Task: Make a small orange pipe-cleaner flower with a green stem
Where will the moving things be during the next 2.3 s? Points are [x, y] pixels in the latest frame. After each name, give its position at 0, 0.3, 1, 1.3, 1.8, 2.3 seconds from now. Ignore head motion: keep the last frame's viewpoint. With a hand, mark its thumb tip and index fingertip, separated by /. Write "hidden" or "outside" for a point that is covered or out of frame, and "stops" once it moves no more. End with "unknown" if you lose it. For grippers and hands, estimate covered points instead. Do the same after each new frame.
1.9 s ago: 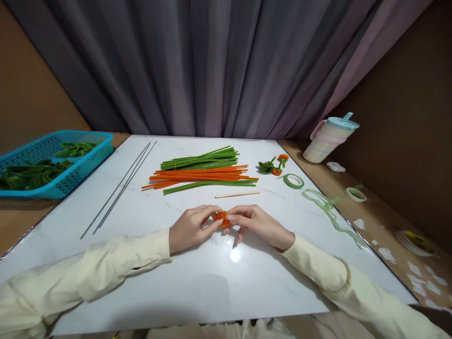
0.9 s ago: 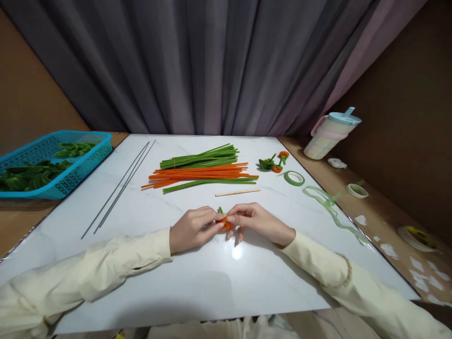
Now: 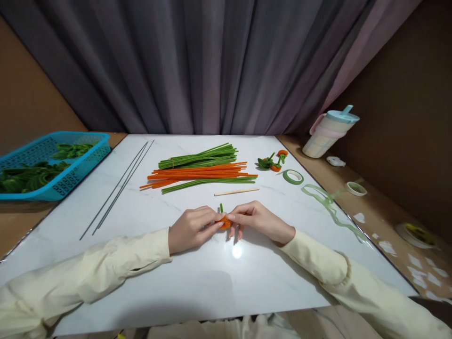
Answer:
orange pipe-cleaner flower with green stem: [225, 221] [224, 220] [223, 221] [221, 211] [224, 219] [224, 213]
left hand: [221, 223]/[226, 222] [219, 219]/[226, 214] [220, 221]/[226, 216] [222, 209]/[222, 207] [227, 213]/[223, 217] [223, 211]/[223, 209]
right hand: [229, 217]/[225, 227] [230, 212]/[225, 225] [227, 216]/[225, 227] [228, 220]/[225, 201] [225, 229]/[220, 214] [226, 228]/[225, 205]

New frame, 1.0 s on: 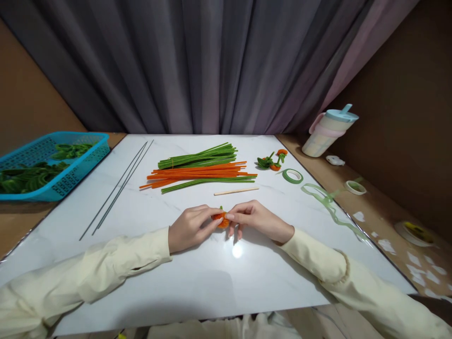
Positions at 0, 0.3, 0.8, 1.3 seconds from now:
orange pipe-cleaner flower with green stem: [222, 220] [221, 210] [224, 219] [223, 213]
left hand: [219, 221]/[225, 215] [221, 208]/[221, 206] [226, 213]/[222, 216] [222, 210]/[222, 208]
right hand: [227, 215]/[225, 226] [227, 219]/[225, 201] [225, 228]/[219, 213] [225, 228]/[225, 204]

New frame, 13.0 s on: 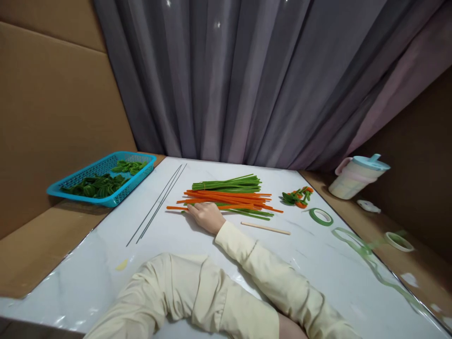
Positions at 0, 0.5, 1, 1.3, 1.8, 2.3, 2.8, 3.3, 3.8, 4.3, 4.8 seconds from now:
orange pipe cleaner: [181, 209] [223, 214] [236, 182] [244, 150] [234, 201] [225, 201] [224, 194] [233, 217] [247, 237] [247, 239] [246, 236]
orange pipe cleaner: [182, 209] [226, 215] [239, 182] [246, 151] [236, 201] [228, 201] [248, 189] [275, 223] [254, 240] [251, 241] [250, 238]
right hand: [188, 211]/[190, 209] [189, 212]/[191, 211] [207, 183]/[205, 186] [251, 161]/[236, 159] [243, 152]/[240, 162] [247, 150]/[241, 153] [278, 132]/[269, 135] [267, 217]/[260, 220] [253, 239]/[254, 239] [250, 241]/[251, 249] [252, 239]/[243, 241]

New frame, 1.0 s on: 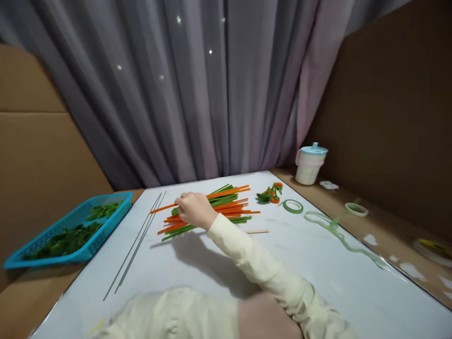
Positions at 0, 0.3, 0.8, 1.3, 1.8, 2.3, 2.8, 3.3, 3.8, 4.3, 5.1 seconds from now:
orange pipe cleaner: [208, 198] [199, 170] [202, 216] [190, 219] [189, 213] [200, 232] [226, 248] [226, 250] [224, 246] stops
orange pipe cleaner: [210, 197] [201, 170] [203, 216] [193, 219] [207, 202] [234, 226] [231, 248] [230, 250] [228, 247] [244, 263] [244, 265]
right hand: [180, 206]/[179, 209] [207, 177]/[196, 179] [198, 172]/[202, 180] [197, 170]/[196, 173] [216, 151]/[212, 154] [226, 223]/[224, 227] [228, 247]/[233, 247] [227, 250]/[232, 258] [227, 248]/[223, 252] stops

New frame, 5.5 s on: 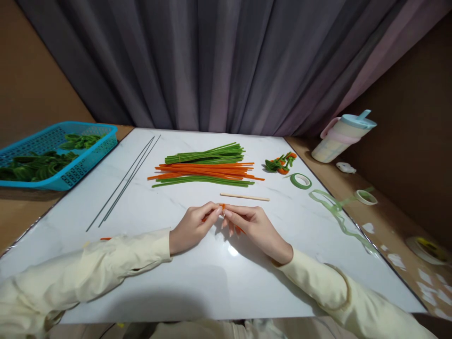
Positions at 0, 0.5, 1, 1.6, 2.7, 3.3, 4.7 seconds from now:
orange pipe cleaner: [221, 206] [222, 207] [222, 207] [223, 208] [223, 209] [222, 212] [131, 234]
orange pipe cleaner: [238, 229] [236, 227] [236, 226] [238, 230] [240, 230] [226, 213] [225, 213]
right hand: [224, 211]/[215, 209] [224, 212]/[216, 216] [223, 212]/[218, 222] [225, 213]/[218, 220] [224, 214]/[216, 217] [229, 218]/[215, 214] [233, 218]/[218, 202]

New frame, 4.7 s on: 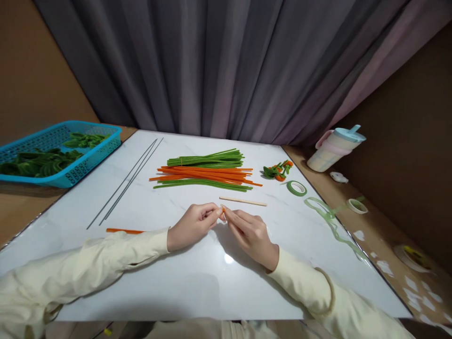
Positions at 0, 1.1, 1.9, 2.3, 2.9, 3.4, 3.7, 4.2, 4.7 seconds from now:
orange pipe cleaner: [134, 232] [221, 209] [221, 211] [221, 211] [221, 210] [221, 211] [223, 208] [222, 210] [225, 213]
left hand: [225, 211]/[223, 222] [224, 211]/[214, 227] [223, 210]/[214, 225] [223, 211]/[213, 227] [225, 209]/[216, 228] [225, 208]/[218, 221] stops
right hand: [232, 220]/[219, 204] [231, 220]/[221, 209] [231, 221]/[222, 209] [230, 222]/[221, 209] [232, 221]/[222, 208] [232, 218]/[222, 207] [230, 215]/[229, 217] [229, 217]/[228, 220] [228, 217]/[228, 221]

